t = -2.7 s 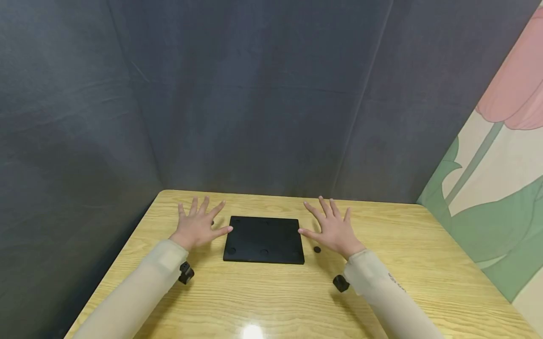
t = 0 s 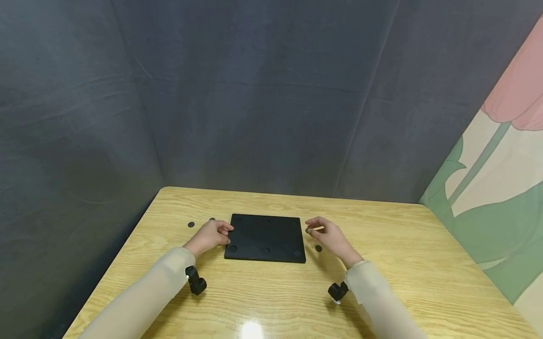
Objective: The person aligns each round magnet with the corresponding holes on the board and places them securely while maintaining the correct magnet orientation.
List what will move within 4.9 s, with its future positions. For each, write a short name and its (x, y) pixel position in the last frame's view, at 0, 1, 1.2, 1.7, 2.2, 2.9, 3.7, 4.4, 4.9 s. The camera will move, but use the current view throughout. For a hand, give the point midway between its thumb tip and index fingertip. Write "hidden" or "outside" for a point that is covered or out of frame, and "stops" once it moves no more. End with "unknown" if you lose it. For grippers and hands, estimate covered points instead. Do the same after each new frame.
round dark gray magnet: (318, 249) (318, 249) (318, 249) (318, 249) (318, 249) (318, 248) (318, 248) (308, 241) (300, 245)
right hand: (314, 227) (332, 230) (329, 235) (328, 241) (325, 248) (325, 249) (325, 250) (315, 241) (306, 246)

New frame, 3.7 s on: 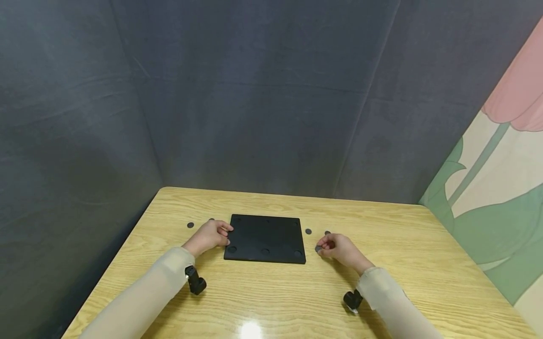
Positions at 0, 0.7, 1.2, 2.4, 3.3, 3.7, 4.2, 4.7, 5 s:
round dark gray magnet: (318, 249) (308, 241) (300, 245) (298, 252) stops
right hand: (325, 250) (315, 242) (306, 246) (305, 253) stops

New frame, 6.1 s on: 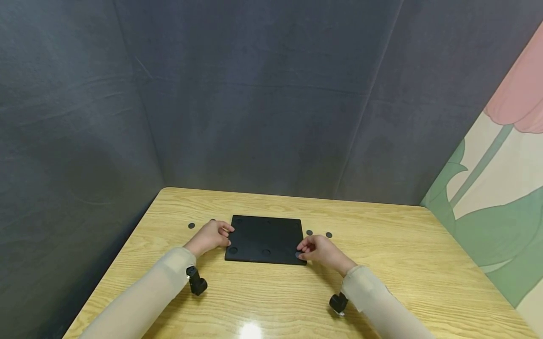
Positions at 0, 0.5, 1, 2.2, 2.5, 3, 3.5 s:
right hand: (305, 255) (312, 235) (319, 223) (316, 231) stops

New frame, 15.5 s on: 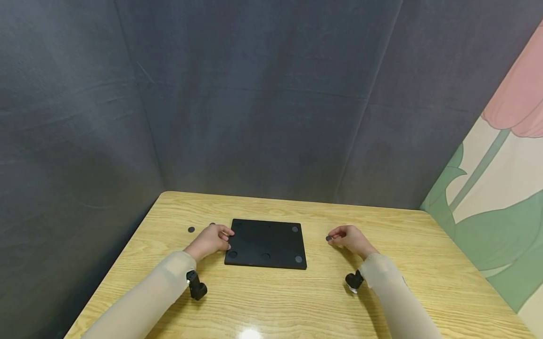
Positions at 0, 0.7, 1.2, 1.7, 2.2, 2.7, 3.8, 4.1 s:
round dark gray magnet: (328, 238) (329, 238) (328, 239) (323, 231) (316, 228) (309, 227) (290, 231) (285, 233)
right hand: (336, 240) (336, 241) (335, 240) (332, 234) (324, 229) (317, 228) (297, 233) (293, 235)

